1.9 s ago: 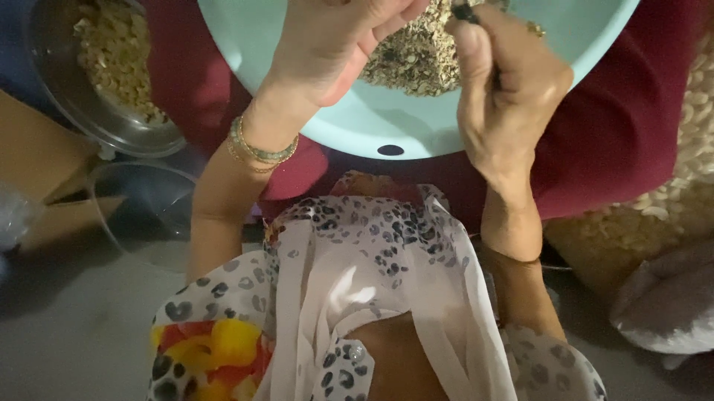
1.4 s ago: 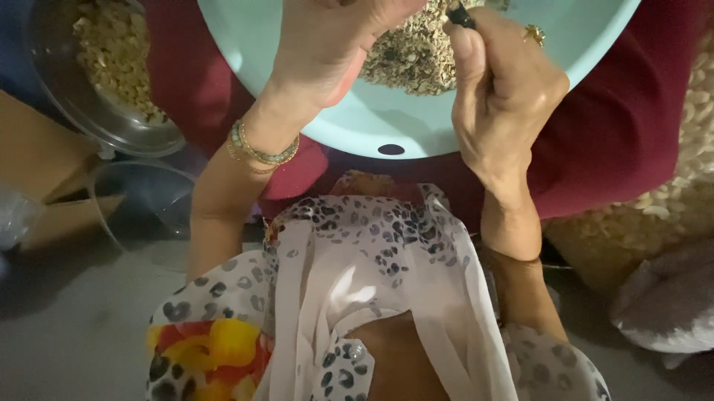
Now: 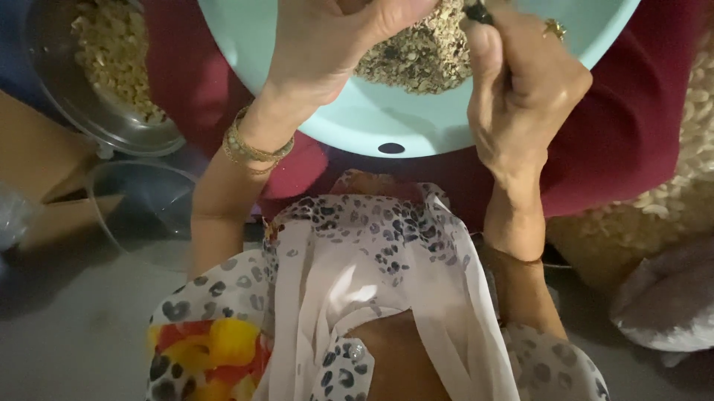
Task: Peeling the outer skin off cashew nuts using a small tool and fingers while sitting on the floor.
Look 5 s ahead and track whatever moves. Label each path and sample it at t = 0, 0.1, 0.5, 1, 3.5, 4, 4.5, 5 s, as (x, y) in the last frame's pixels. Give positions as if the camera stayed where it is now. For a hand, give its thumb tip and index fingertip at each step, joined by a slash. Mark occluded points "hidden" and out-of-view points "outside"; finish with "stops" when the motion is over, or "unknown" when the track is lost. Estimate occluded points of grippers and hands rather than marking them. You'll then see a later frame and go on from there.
small black-handled peeling knife: (477, 13) (470, 16) (471, 16) hidden (459, 12) (471, 15) (470, 5) (473, 13)
left hand: (419, 2)/outside outside/(406, 5) outside (424, 16)/(419, 1) unknown
right hand: (473, 24)/(465, 9) (465, 28)/(462, 18) (465, 24)/(474, 8) (488, 6)/(484, 33) (456, 19)/outside (469, 27)/(461, 10) (469, 7)/outside (472, 25)/(466, 11)

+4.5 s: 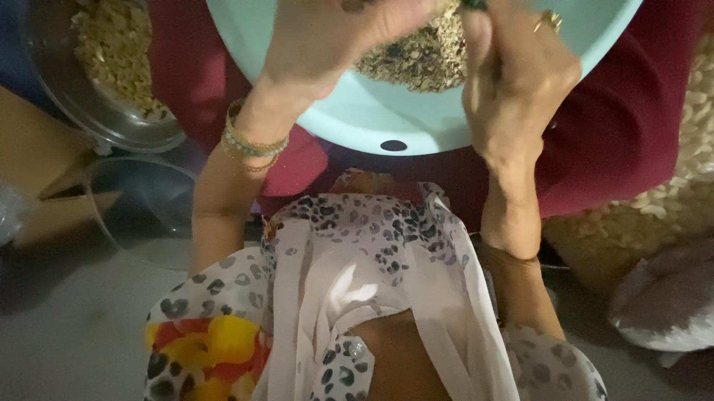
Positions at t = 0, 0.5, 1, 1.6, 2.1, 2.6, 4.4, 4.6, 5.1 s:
left hand: (436, 29)/(437, 1) outside outside outside/(424, 3) (422, 11)/outside outside outside unknown
right hand: (472, 6)/outside (475, 24)/(468, 11) (469, 19)/outside (476, 23)/(470, 16) (485, 3)/outside (477, 26)/(464, 12) (467, 21)/(457, 20) (469, 19)/(459, 14) (463, 23)/(458, 16)

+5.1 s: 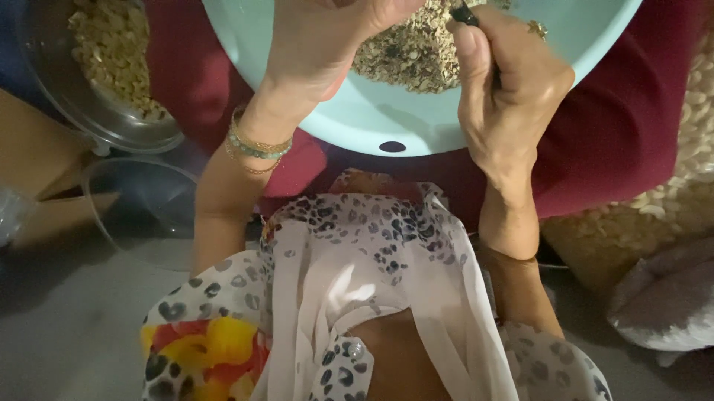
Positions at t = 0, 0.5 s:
left hand: outside outside/(391, 20)
right hand: (458, 26)/(453, 19) (468, 3)/(461, 16)

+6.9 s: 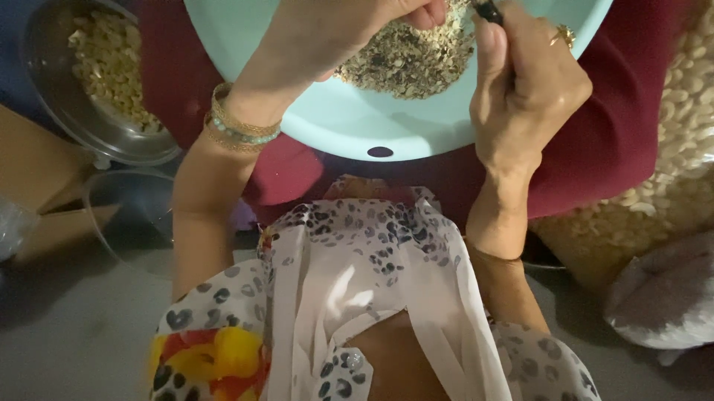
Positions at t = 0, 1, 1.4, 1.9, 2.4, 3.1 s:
small black-handled peeling knife: (488, 12) (480, 11) (486, 9) (477, 26) (473, 33) (476, 25)
right hand: (480, 16)/(483, 6) (478, 23)/(459, 19) (482, 25)/(464, 15) (477, 40)/(454, 37) (473, 45)/(453, 43) (473, 31)/(479, 15)

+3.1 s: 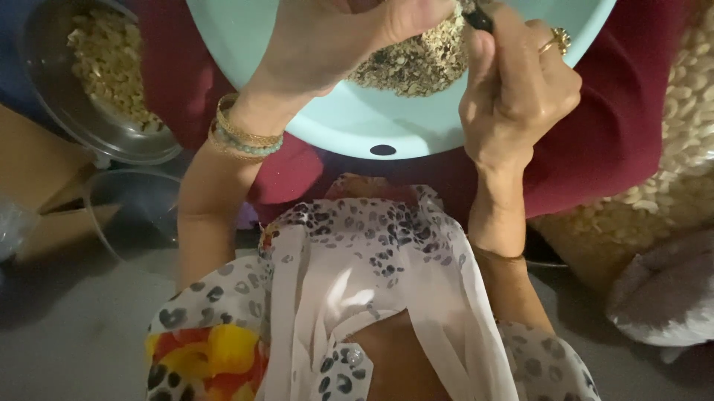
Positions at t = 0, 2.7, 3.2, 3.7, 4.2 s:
small black-handled peeling knife: (477, 19) (497, 16) (475, 18) (500, 8) (469, 19)
cashew nut: (457, 8) hidden (430, 7) (426, 11) hidden
right hand: (475, 25)/(481, 9) (485, 29)/(464, 24) (473, 29)/(469, 2) (492, 7)/outside (465, 30)/(454, 27)

